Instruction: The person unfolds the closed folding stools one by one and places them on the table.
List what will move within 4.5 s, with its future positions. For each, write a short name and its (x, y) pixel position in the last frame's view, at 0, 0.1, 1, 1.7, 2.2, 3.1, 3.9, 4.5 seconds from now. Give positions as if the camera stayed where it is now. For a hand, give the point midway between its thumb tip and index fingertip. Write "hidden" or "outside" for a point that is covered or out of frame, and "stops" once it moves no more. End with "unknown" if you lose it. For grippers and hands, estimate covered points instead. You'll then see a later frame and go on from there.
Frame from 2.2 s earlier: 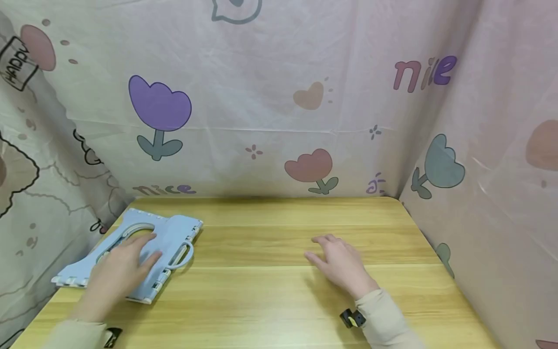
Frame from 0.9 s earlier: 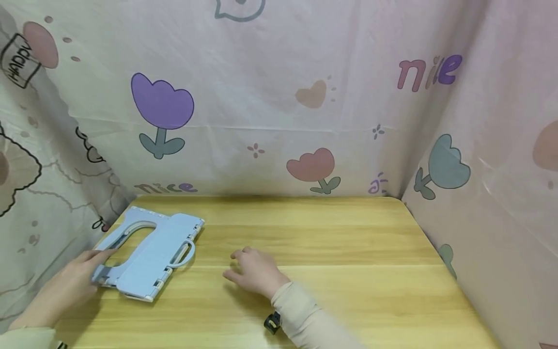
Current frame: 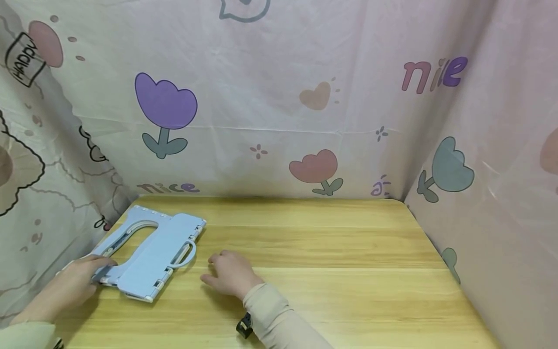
light blue plastic folding stool: (146, 251) (146, 251) (149, 251) (159, 251) (173, 250) (219, 250) (260, 249) (276, 249)
left hand: (91, 277) (92, 277) (95, 277) (111, 276) (131, 279) (185, 283) (238, 288) (264, 293)
right hand: (197, 273) (195, 273) (194, 275) (195, 275) (201, 277) (241, 282) (291, 272) (317, 268)

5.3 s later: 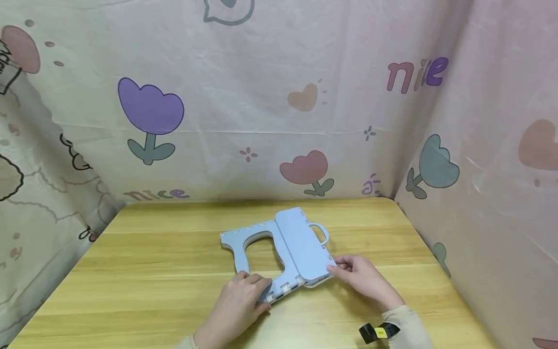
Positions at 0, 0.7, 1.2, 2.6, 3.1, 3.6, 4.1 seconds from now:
light blue plastic folding stool: (280, 251) (284, 238) (285, 235) (278, 238) stops
left hand: (265, 298) (266, 289) (267, 287) (275, 291) stops
right hand: (325, 269) (324, 249) (314, 247) (279, 265) (276, 280) (272, 284) (273, 285)

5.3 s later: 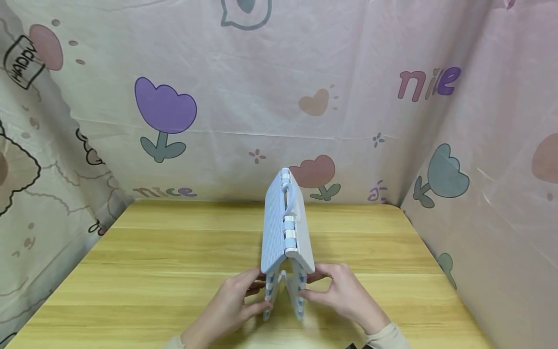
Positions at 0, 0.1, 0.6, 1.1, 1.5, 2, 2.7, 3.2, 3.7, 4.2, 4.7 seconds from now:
left hand: (268, 293) (267, 293) (264, 293) (262, 293) (260, 294) (258, 292) (256, 287) (236, 237) (260, 209) (275, 212) (276, 215)
right hand: (293, 289) (295, 289) (302, 289) (307, 289) (311, 287) (315, 287) (318, 280) (334, 239) (315, 216) (300, 213) (299, 214)

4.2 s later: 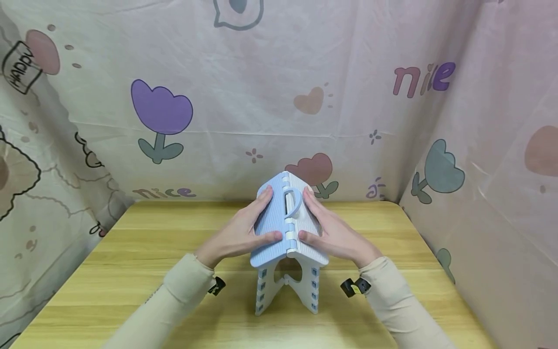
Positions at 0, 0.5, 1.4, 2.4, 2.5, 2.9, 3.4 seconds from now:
left hand: (272, 210) (273, 213) (270, 216) (270, 217) stops
right hand: (296, 210) (295, 212) (294, 216) (294, 218) (294, 219) (292, 222) (291, 224)

